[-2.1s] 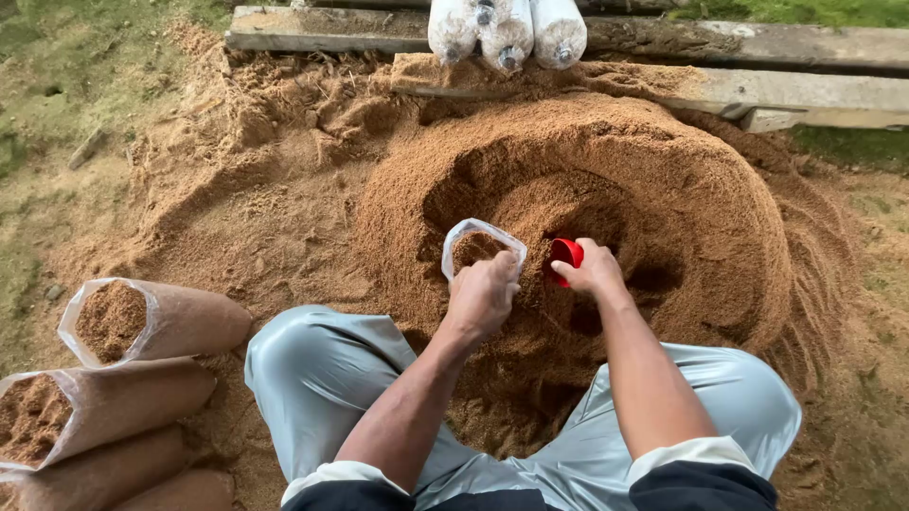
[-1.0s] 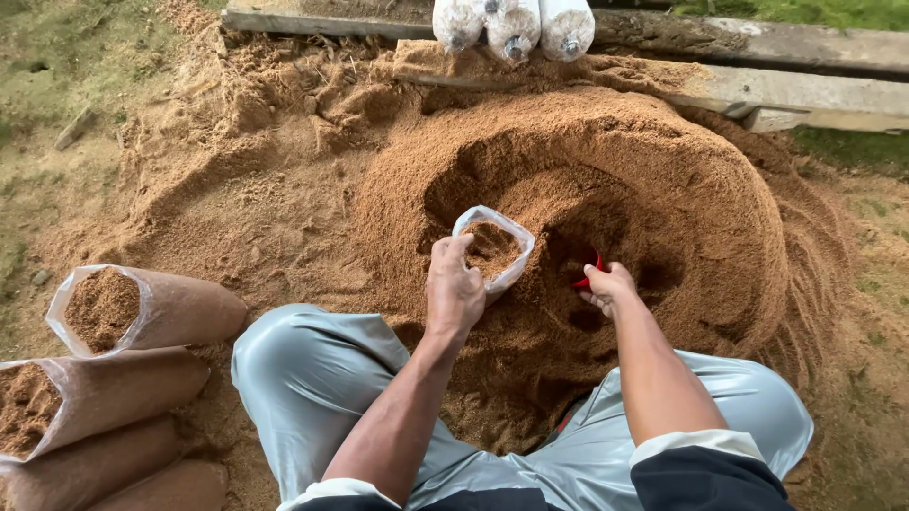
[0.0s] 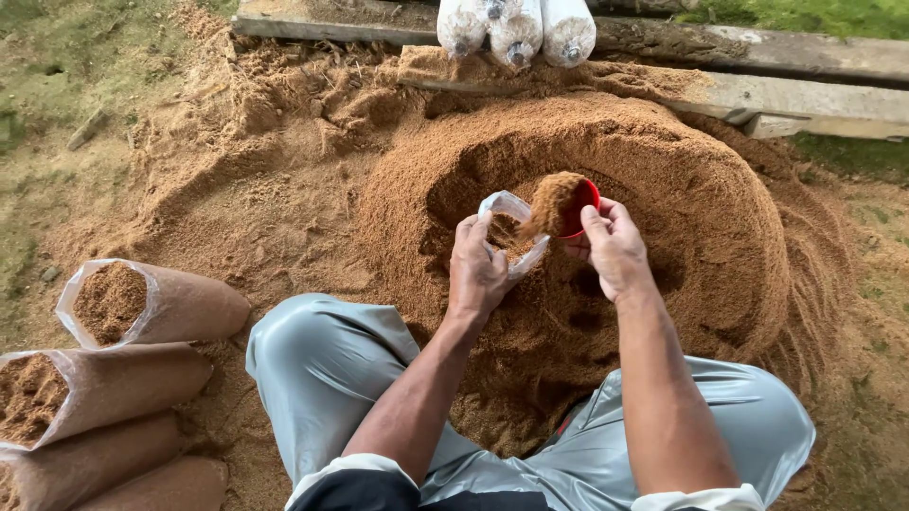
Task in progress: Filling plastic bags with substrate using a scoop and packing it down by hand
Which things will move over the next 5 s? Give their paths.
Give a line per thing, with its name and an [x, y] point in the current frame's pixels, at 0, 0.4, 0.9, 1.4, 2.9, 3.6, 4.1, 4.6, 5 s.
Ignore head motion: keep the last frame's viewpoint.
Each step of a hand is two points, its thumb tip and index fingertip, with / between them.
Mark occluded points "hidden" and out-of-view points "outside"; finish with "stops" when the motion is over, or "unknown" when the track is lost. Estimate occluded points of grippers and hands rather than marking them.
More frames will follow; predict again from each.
red plastic scoop: [575, 207] [517, 223] [569, 247] [603, 282] stops
open clear plastic bag of substrate: [511, 238] [495, 241] [488, 254] [495, 253] [492, 247] [490, 251] [484, 256] [484, 251] [491, 252]
left hand: [501, 251]/[491, 208] [495, 249]/[478, 208] [467, 247]/[445, 232] [464, 244]/[464, 231] [461, 246]/[460, 233] [459, 247]/[460, 234] [458, 246]/[458, 232] [515, 266]/[513, 265] [520, 253]/[526, 256]
right hand: [589, 204]/[587, 202] [510, 248]/[536, 208] [564, 257]/[586, 239] [535, 245]/[543, 220] [504, 285]/[476, 267] [490, 279]/[476, 248] [499, 268]/[501, 279] [538, 252]/[531, 269] [555, 255]/[536, 275]

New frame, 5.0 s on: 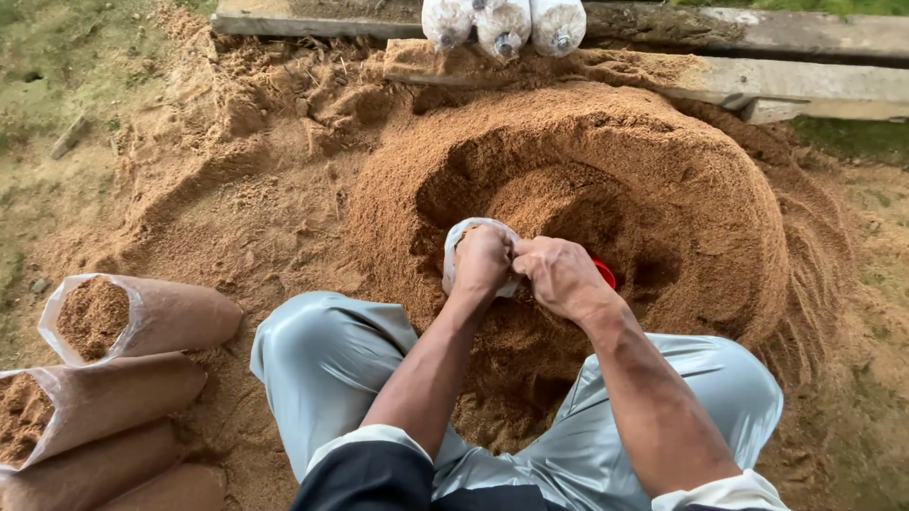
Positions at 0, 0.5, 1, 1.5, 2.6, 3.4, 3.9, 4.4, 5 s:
red plastic scoop: [604, 275] [604, 275] [591, 275] [582, 275] [596, 243] [525, 216] [568, 210] [582, 233] [600, 261]
left hand: [510, 256]/[516, 258] [457, 254]/[438, 255] [449, 257]/[441, 261] [453, 242]/[440, 250] [460, 250]/[459, 255] [482, 243]/[479, 253] [467, 251]/[462, 260] [459, 260]/[449, 264] [461, 278]/[448, 261]
right hand: [545, 258]/[527, 279] [514, 268]/[512, 278] [490, 252]/[492, 248] [605, 274]/[602, 266] [609, 243]/[617, 234] [526, 224]/[544, 186] [564, 224]/[605, 201] [558, 250]/[559, 236] [496, 287]/[476, 282]

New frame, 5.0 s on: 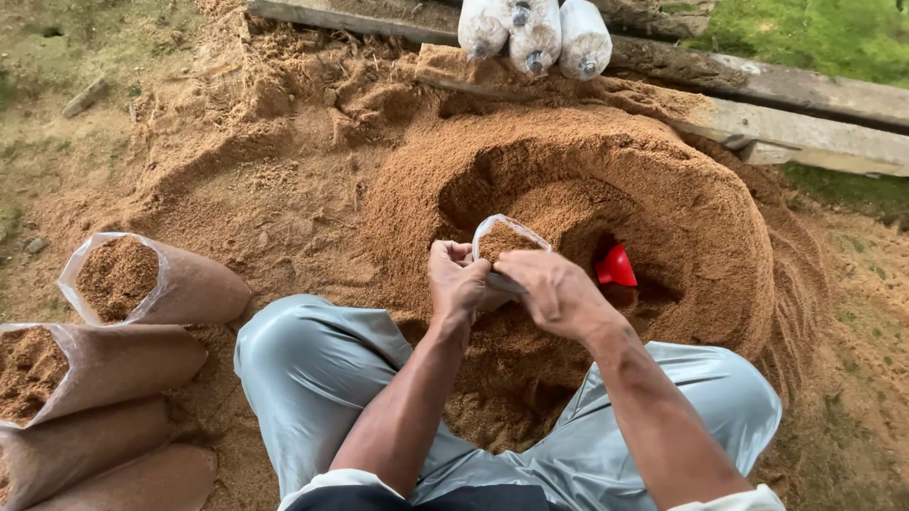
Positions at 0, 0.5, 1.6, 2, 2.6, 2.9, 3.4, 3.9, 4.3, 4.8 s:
left hand: [485, 270]/[473, 252] [487, 273]/[476, 252] [488, 248]/[482, 246] [484, 246]/[480, 247] [483, 233]/[484, 236] [486, 233]/[489, 229] [489, 232]/[489, 227] [489, 236]/[488, 228] [490, 229]/[480, 217] [526, 291]/[515, 284]
right hand: [519, 281]/[499, 275] [504, 298]/[493, 256] [528, 244]/[543, 242] [540, 236]/[542, 230] [514, 248]/[514, 234] [499, 293]/[488, 246] [513, 278]/[504, 281] [502, 296]/[492, 252] [542, 272]/[532, 263] [576, 269]/[554, 278]

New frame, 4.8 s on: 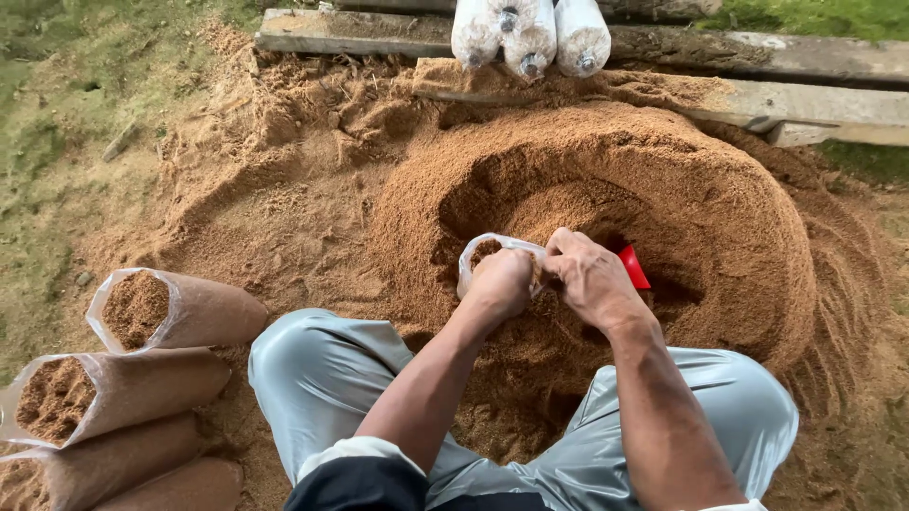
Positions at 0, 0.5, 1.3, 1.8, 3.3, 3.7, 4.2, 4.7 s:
red plastic scoop: [633, 268] [633, 268] [633, 268] [633, 268] [541, 381] [551, 324] [560, 312] [571, 305]
left hand: [526, 295]/[515, 288] [530, 262]/[526, 270] [479, 250]/[453, 245] [468, 268]/[469, 265] [473, 246]/[457, 235] [477, 250]/[462, 240] [477, 263]/[468, 252] [482, 261]/[470, 234]
right hand: [571, 270]/[548, 281] [565, 264]/[540, 276] [519, 282]/[507, 274] [493, 309]/[494, 256] [553, 377]/[551, 371] [562, 322]/[561, 321] [565, 306]/[598, 321] [593, 291]/[593, 307]

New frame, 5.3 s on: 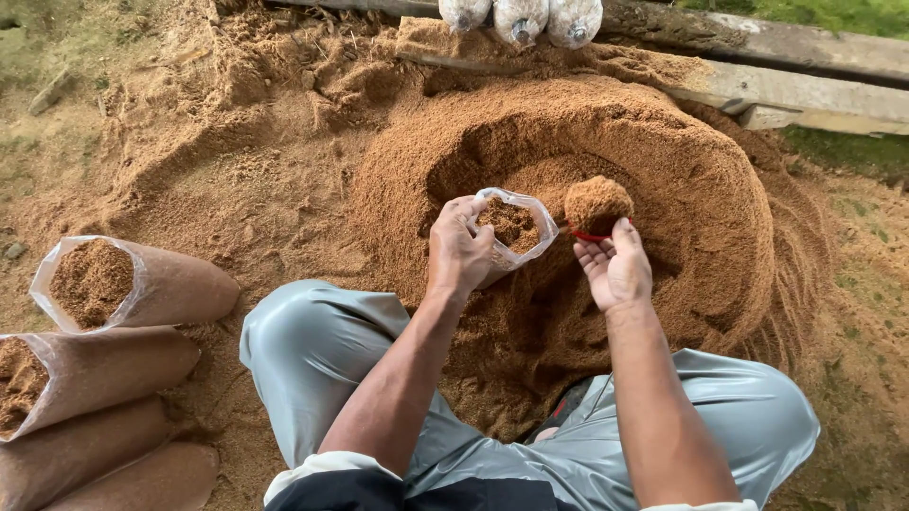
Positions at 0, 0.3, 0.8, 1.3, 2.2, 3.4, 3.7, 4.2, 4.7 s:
red plastic scoop: [595, 224] [581, 209] [528, 214] [567, 228] hidden [590, 284] stops
open clear plastic bag of substrate: [511, 231] [515, 230] [496, 245] [507, 240] stops
left hand: [486, 231]/[487, 198] [493, 224]/[490, 191] [478, 232]/[485, 194] [474, 241]/[466, 198] [467, 239]/[465, 193] [480, 218]/[482, 217] stops
right hand: [629, 217]/[617, 222] [599, 198]/[607, 192] [519, 245]/[549, 208] [553, 238]/[581, 223] [508, 289]/[504, 261] [498, 273]/[478, 245] [489, 273]/[494, 270] [494, 264]/[479, 245] [482, 285]/[481, 232]

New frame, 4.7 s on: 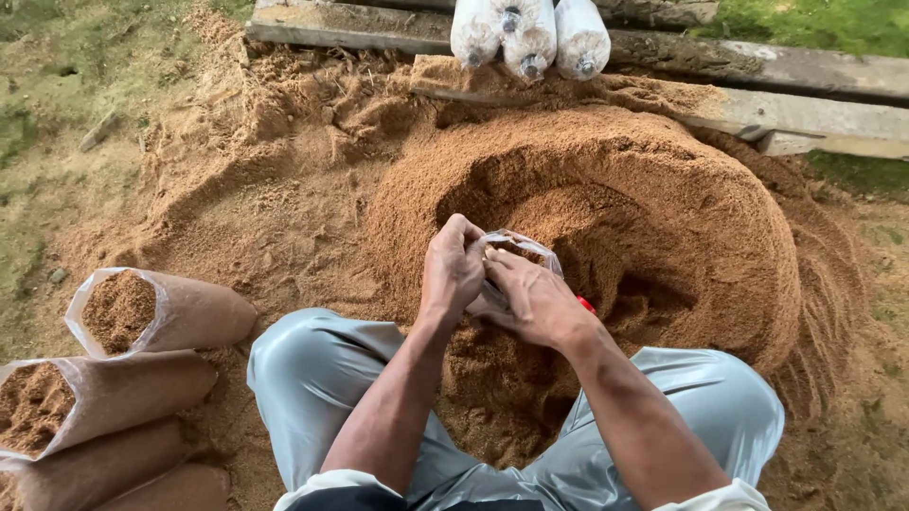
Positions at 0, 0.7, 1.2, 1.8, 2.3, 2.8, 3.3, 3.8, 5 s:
open clear plastic bag of substrate: [514, 267] [513, 272] [502, 266] [494, 274] [513, 275] [509, 273] [517, 272] [514, 269] [519, 259]
left hand: [483, 244]/[482, 243] [482, 247]/[483, 241] [523, 289]/[511, 284] [522, 284]/[512, 279] [485, 242]/[488, 253] [479, 251]/[502, 240] [484, 253]/[489, 237] [479, 253]/[481, 236] [528, 288]/[525, 296]
right hand: [487, 314]/[486, 261] [549, 241]/[552, 247] [550, 247]/[546, 252] [544, 248]/[540, 254] [548, 244]/[548, 241] [494, 325]/[488, 248] [498, 307]/[493, 295] [504, 303]/[507, 297] [579, 292]/[589, 273]

